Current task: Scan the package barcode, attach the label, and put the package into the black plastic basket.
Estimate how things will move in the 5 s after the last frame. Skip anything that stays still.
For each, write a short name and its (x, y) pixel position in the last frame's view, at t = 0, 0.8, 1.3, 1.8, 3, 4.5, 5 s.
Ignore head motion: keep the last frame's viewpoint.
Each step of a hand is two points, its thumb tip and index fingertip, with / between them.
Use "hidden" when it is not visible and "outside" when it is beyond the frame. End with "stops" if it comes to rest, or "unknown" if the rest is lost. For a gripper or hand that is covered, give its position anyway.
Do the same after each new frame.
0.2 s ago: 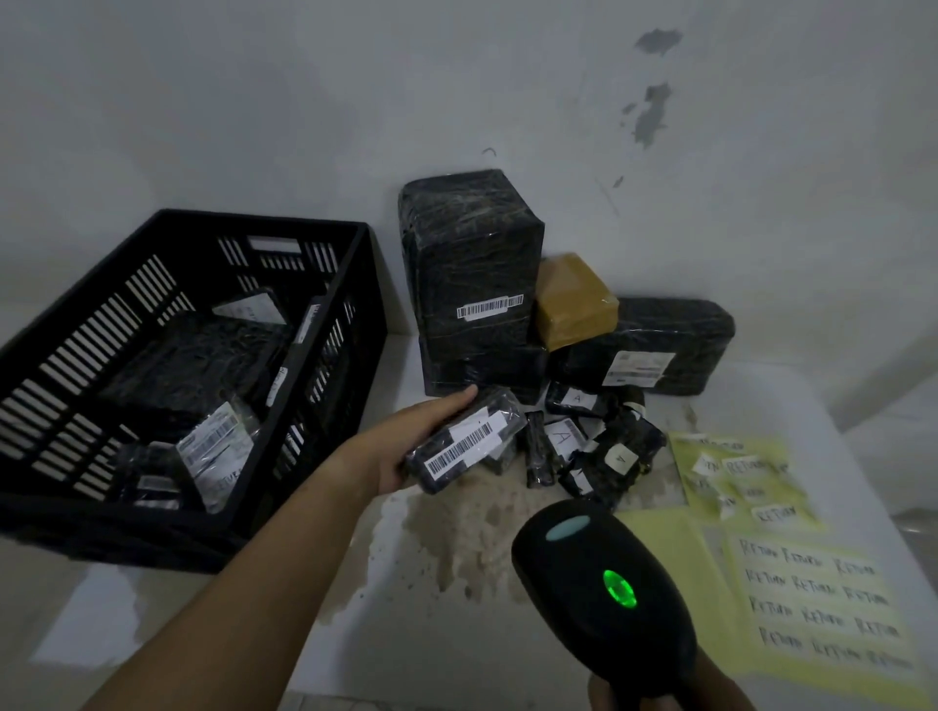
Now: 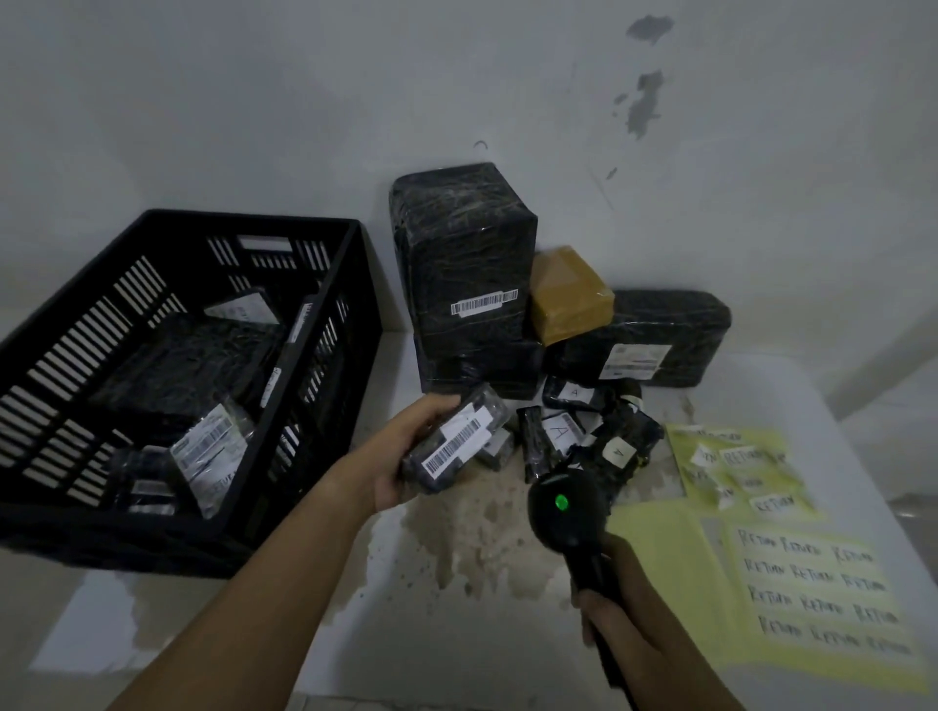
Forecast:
black handheld barcode scanner: hidden (494, 522) (510, 544) stops
small oblong black wrapped package: hidden (456, 503) (469, 513) (639, 515) (671, 480) (666, 482) (668, 488)

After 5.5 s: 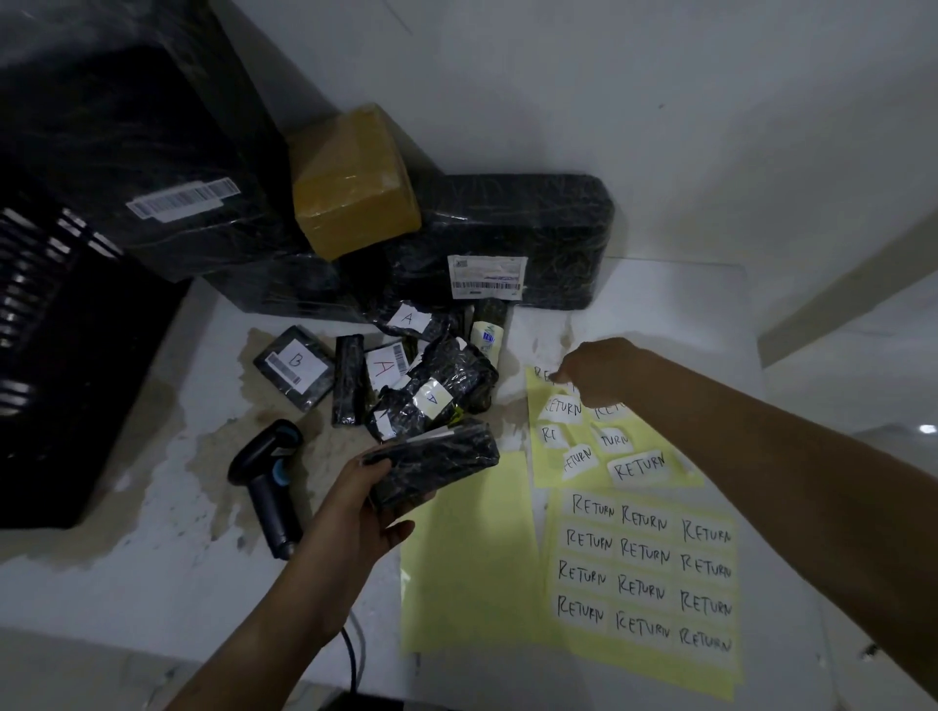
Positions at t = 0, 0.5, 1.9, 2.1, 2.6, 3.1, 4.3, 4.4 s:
small oblong black wrapped package: (431, 463) (417, 474) (102, 509) (45, 524) (41, 506) (58, 482) (86, 458) (83, 461)
white RETURN label: hidden hidden outside outside (13, 525) (25, 499) (62, 479) (62, 478)
left hand: (387, 463)/(406, 447) (367, 474)/(390, 457) (44, 485)/(74, 440) (38, 480)/(89, 452) (31, 490)/(45, 447) (11, 465)/(59, 410) (54, 426)/(49, 406) outside/(68, 381)
right hand: (596, 378)/(546, 370) (600, 399)/(561, 336) (36, 573)/(21, 559) outside/(3, 539) (58, 517)/(51, 478) (21, 493)/(129, 406) (124, 454)/(110, 399) (100, 462)/(143, 388)

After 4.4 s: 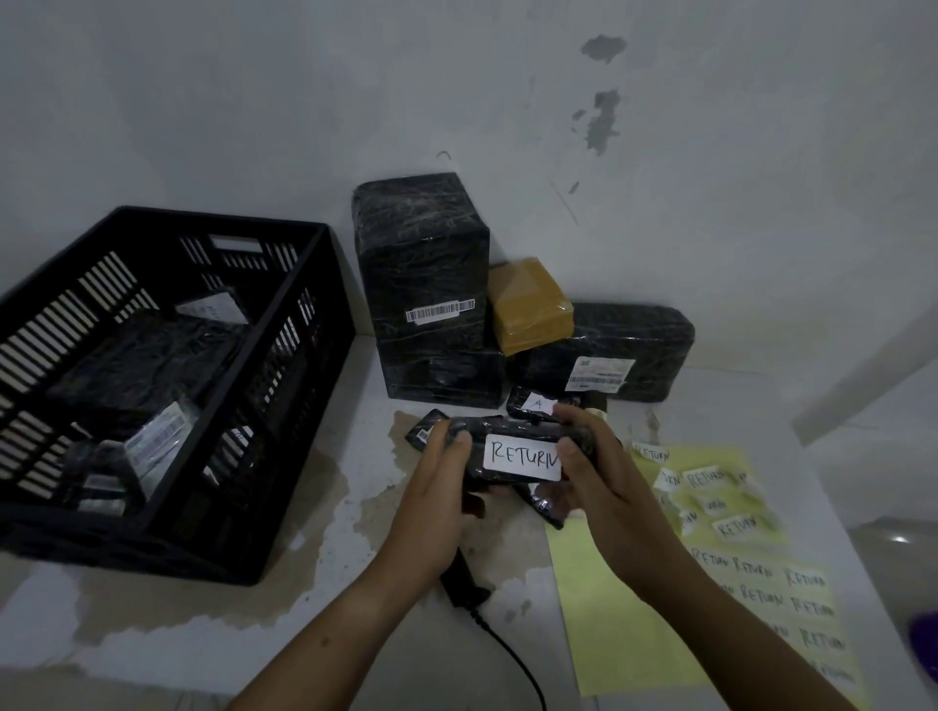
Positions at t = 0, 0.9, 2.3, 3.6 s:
small oblong black wrapped package: (519, 452) (446, 402) (230, 416) hidden
white RETURN label: (522, 457) (449, 403) (232, 411) hidden
left hand: (474, 417)/(486, 408) (207, 438)/(217, 423) (104, 503)/(73, 498) (407, 493)/(411, 478)
right hand: (561, 444)/(548, 410) (477, 396)/(475, 381) (225, 391)/(229, 381) (527, 603)/(519, 545)

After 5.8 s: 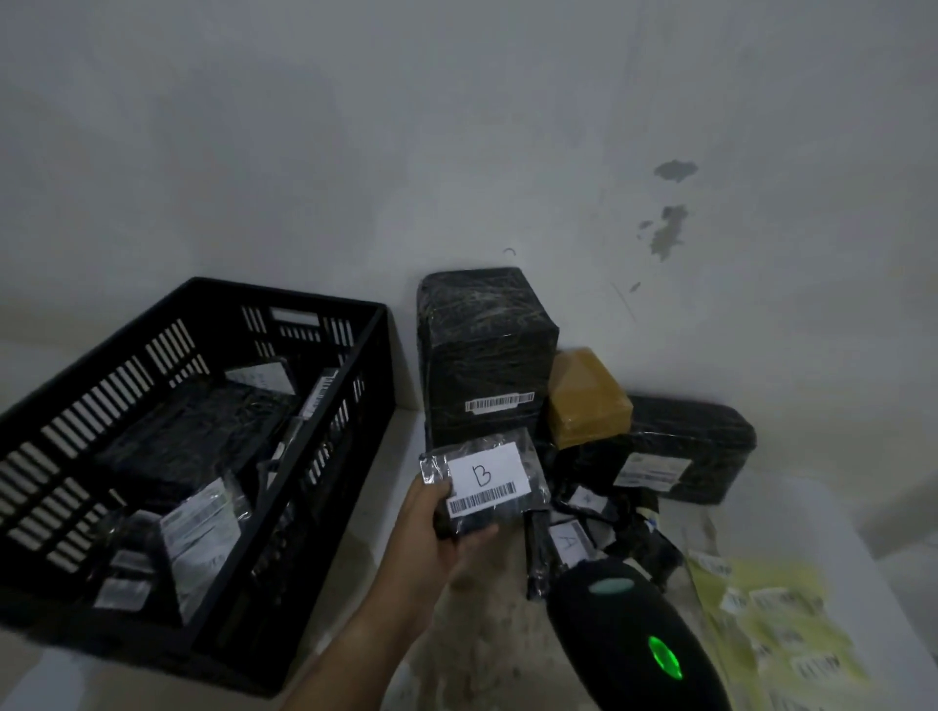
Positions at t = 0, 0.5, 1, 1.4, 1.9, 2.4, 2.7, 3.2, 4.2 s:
black handheld barcode scanner: hidden hidden hidden hidden hidden hidden (492, 611) (466, 628) (472, 629)
flat black package marked B: hidden hidden hidden hidden hidden hidden (440, 518) (436, 556) (711, 665)

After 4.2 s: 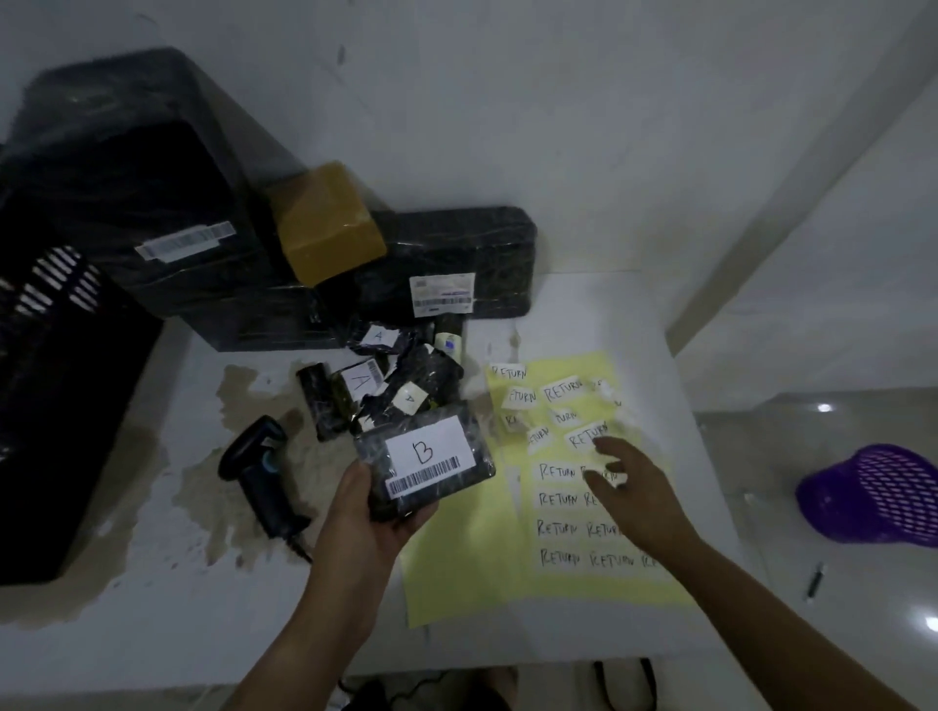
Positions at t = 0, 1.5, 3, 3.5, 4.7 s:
flat black package marked B: (425, 457) (480, 405) (328, 383) (363, 379) (363, 363)
white RETURN label: (602, 387) (637, 344) (318, 359) (361, 348) (360, 338)
left hand: (361, 463)/(393, 447) (418, 410)/(447, 397) (300, 353)/(318, 333) (310, 350)/(333, 344) (233, 327)/(306, 309)
right hand: (586, 473)/(592, 440) (648, 358)/(641, 352) (332, 383)/(339, 361) (411, 318)/(414, 280) (427, 301)/(399, 301)

